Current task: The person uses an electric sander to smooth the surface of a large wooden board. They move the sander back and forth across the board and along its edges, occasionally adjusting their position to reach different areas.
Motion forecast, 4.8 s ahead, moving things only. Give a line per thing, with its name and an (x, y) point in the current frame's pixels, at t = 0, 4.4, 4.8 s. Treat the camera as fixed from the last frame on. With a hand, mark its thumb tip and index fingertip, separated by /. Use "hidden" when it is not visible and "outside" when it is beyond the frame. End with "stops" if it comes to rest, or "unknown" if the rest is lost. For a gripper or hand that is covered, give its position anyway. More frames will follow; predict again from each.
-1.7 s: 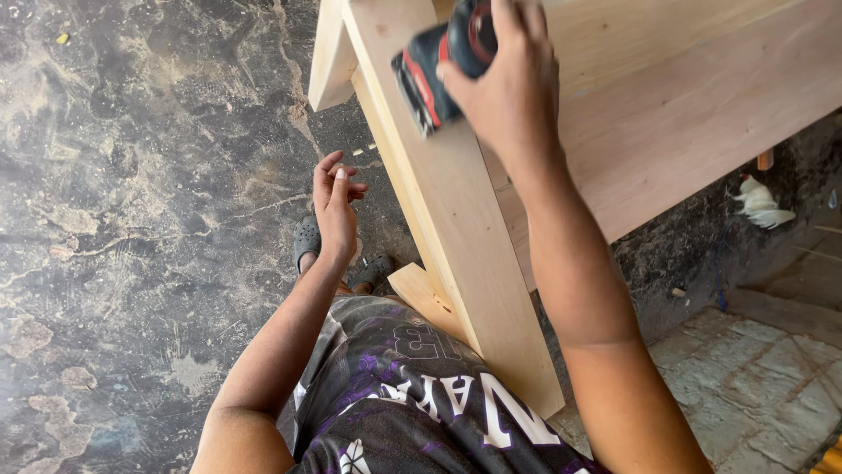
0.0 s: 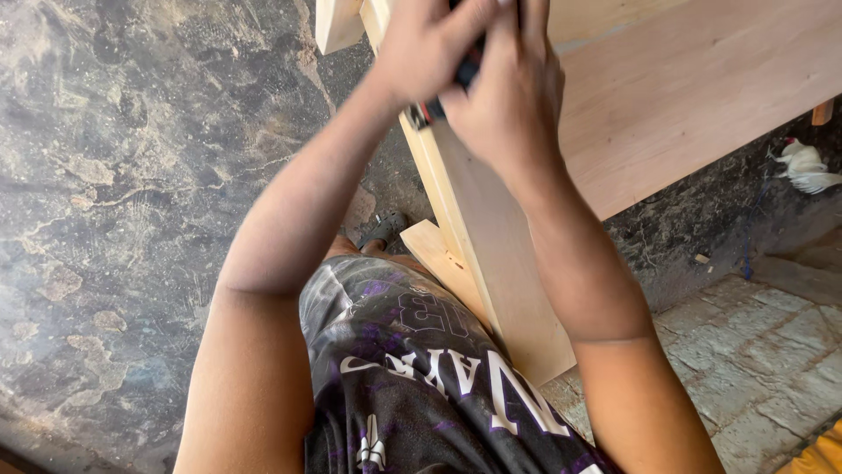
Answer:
black and red electric sander: (454, 79) (556, 279) (553, 293)
left hand: (491, 1)/(486, 3) (594, 257)/(587, 240) unknown
right hand: (441, 71)/(483, 1) (530, 277)/(577, 239) unknown

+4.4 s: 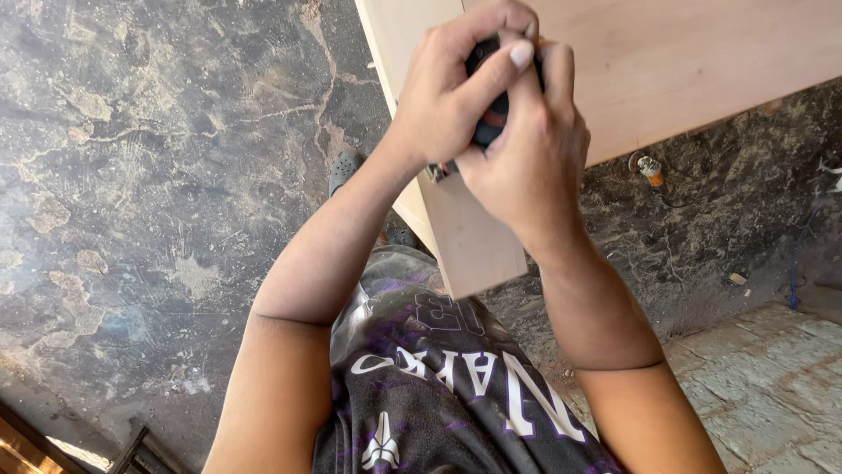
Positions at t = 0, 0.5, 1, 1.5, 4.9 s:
black and red electric sander: (483, 112) (482, 139) (480, 166) (479, 191) hidden

